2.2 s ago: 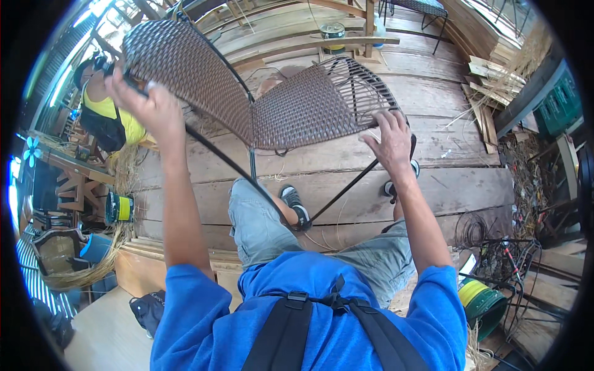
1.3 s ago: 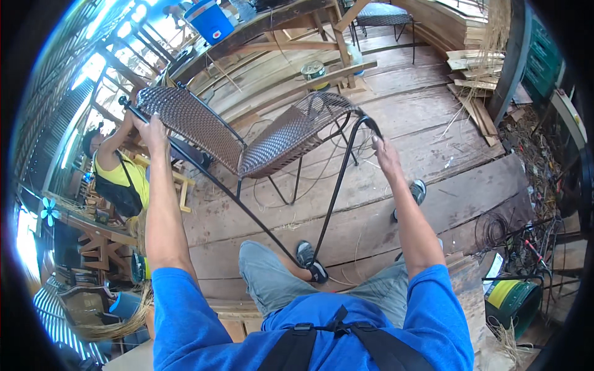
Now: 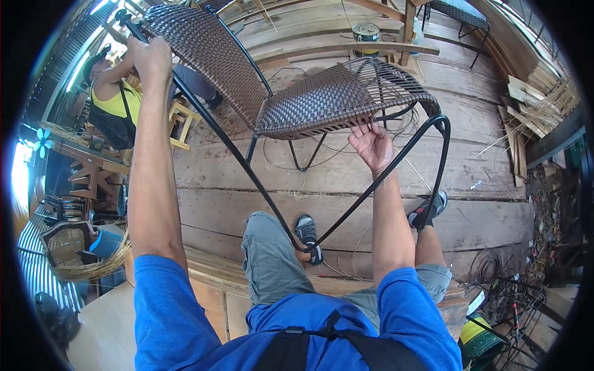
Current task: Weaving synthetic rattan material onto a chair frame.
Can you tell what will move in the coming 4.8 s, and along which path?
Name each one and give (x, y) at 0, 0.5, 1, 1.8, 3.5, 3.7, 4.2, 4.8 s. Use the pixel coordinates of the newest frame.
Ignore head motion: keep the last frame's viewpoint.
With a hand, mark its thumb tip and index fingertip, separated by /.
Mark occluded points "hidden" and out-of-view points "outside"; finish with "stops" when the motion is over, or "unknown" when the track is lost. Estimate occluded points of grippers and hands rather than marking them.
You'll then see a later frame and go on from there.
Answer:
brown woven chair with black metal frame: (292, 109) (295, 107) (307, 108) (346, 89) (320, 109) (306, 117) (338, 128) (339, 143)
left hand: (158, 37)/(152, 32) (156, 41)/(141, 30) (159, 44)/(140, 29) unknown
right hand: (374, 126)/(368, 113) (422, 158)/(417, 154) (438, 167)/(429, 176) (436, 204)/(427, 203) (415, 152)/(410, 166) (388, 186)/(382, 198) (389, 234)/(376, 245) (384, 249)/(372, 259)

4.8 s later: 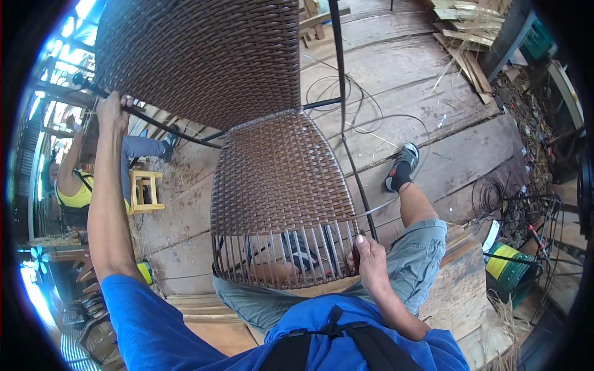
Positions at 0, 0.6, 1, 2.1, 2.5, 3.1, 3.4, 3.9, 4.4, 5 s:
brown woven chair with black metal frame: (274, 153) (258, 162) (242, 168) (252, 167) (252, 171) (255, 177) stops
long brown synthetic rattan strand: (394, 139) (394, 139) (394, 139) (315, 233) (316, 233) (345, 158) (317, 230) (312, 237) (287, 250) (349, 245)
left hand: (121, 92)/(115, 89) (148, 104)/(145, 99) (297, 254)/(280, 233) (306, 259)/(294, 234) (312, 257)/(297, 233) (293, 270)/(298, 268) (296, 235)/(307, 229) (275, 232)/(289, 225) (274, 246)/(283, 244) (301, 242)/(308, 240)
right hand: (360, 236)/(353, 249) (326, 243)/(320, 252) (326, 247)/(325, 241) (322, 232)/(326, 240) (318, 224)/(328, 231) (323, 206)/(313, 204) (318, 214)/(309, 211) (336, 238)/(330, 231) (311, 251)/(298, 244) (351, 241)/(359, 237)

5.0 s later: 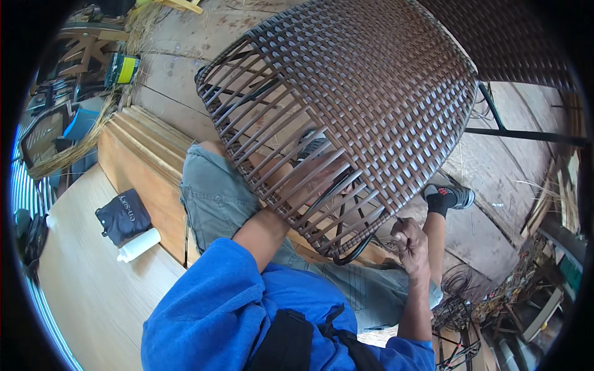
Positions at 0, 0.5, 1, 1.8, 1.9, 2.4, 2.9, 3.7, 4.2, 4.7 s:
brown woven chair with black metal frame: (381, 79) (381, 79) (381, 79) (381, 79) (381, 79) (381, 79) (396, 58) (383, 52) (379, 26) (348, 17)
long brown synthetic rattan strand: (385, 237) (383, 239) (359, 217) (393, 230) (394, 230) (402, 237) (402, 222) (357, 247) (331, 120) (317, 132)
left hand: (328, 170)/(336, 175) (334, 194)/(336, 197) (303, 254)/(296, 241) (338, 231)/(336, 221) (343, 234)/(340, 223) (355, 248)/(361, 228) (356, 218)/(348, 202) (351, 245)/(352, 223) (249, 207)/(238, 196) (230, 170)/(209, 162)
right hand: (391, 235)/(396, 234) (385, 254)/(397, 247) (411, 281)/(411, 270) (417, 303)/(415, 301) (415, 301)/(414, 298) (415, 304)/(413, 302) (440, 296)/(448, 283) (456, 120)/(459, 120) (451, 132)/(445, 138) (452, 116)/(450, 130)

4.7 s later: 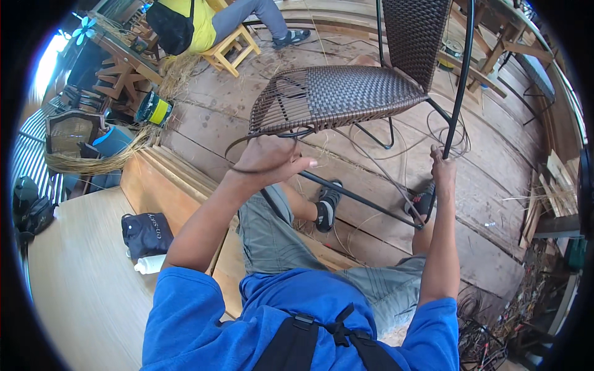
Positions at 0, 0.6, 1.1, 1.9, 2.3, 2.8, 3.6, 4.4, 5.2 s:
brown woven chair with black metal frame: (367, 91) (374, 96) stops
long brown synthetic rattan strand: (357, 148) (291, 195) (368, 157) (366, 160) (312, 156) (351, 149) (336, 141) (326, 136) (317, 156)
left hand: (307, 165)/(292, 161) (313, 186)/(314, 174) (312, 177)/(313, 172) (319, 186)/(321, 176) (290, 170)/(306, 154) (331, 159)/(332, 152) (315, 137)/(305, 132) (317, 135)/(314, 125) (309, 121)/(307, 111)
right hand: (432, 146)/(433, 158) (368, 154)/(364, 155) (325, 135)/(331, 140) (327, 144)/(329, 146) (317, 147)/(311, 151) (322, 154)/(322, 154) (324, 149)/(321, 151) (331, 150)/(330, 153) (318, 130)/(321, 124)

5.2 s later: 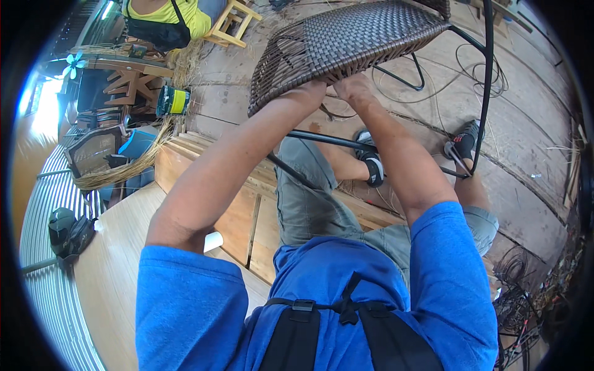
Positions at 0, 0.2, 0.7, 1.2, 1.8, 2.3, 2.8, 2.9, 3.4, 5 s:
brown woven chair with black metal frame: (376, 32) (376, 32) (376, 32) (376, 32) (376, 32) (376, 32) (376, 32) (376, 32) (376, 32) (359, 17)
long brown synthetic rattan strand: (339, 107) (340, 106) (352, 82) (343, 93) (350, 89) (327, 114) (310, 121) (305, 138) (382, 242) (435, 70)
left hand: (318, 71)/(314, 61) (315, 78)/(320, 63) (330, 107)/(320, 109) (322, 105)/(302, 110) (321, 112)/(305, 117) (303, 143)/(300, 150) (278, 147)/(305, 142) (264, 158)/(292, 153) (338, 139)/(343, 128) (308, 19)/(305, 26)
right hand: (334, 79)/(338, 72) (329, 77)/(335, 61) (352, 93)/(359, 98) (350, 85)/(353, 88) (359, 99)/(360, 98) (344, 120)/(347, 105) (322, 171)/(319, 153) (345, 235)/(343, 223) outside/(390, 370) unknown

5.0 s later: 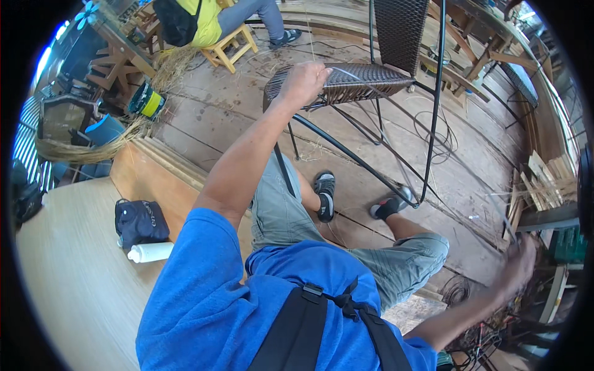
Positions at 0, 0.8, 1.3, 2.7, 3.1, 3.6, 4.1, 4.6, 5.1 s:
brown woven chair with black metal frame: (362, 80) (370, 83) (361, 80) (356, 81) (370, 88) (373, 85) (370, 81) (367, 79) (363, 110)
long brown synthetic rattan strand: (408, 125) (354, 127) (472, 208) (447, 236) (391, 141) (382, 142) (359, 137) (363, 139) (398, 184)
left hand: (329, 70)/(322, 74) (319, 71)/(306, 79) (312, 71)/(303, 78) (317, 81)/(309, 88) (329, 97)/(319, 103) (326, 90)/(313, 98) (307, 78)/(304, 91) (303, 90)/(302, 102) (358, 163)/(357, 170)
right hand: (520, 247)/(523, 240) (302, 126)/(299, 128) (518, 328)/(514, 325) (507, 259)/(510, 258) (363, 179)/(371, 166) (358, 181)/(364, 176) (350, 174)/(355, 166) (362, 174)/(364, 165) (377, 201)/(382, 194)

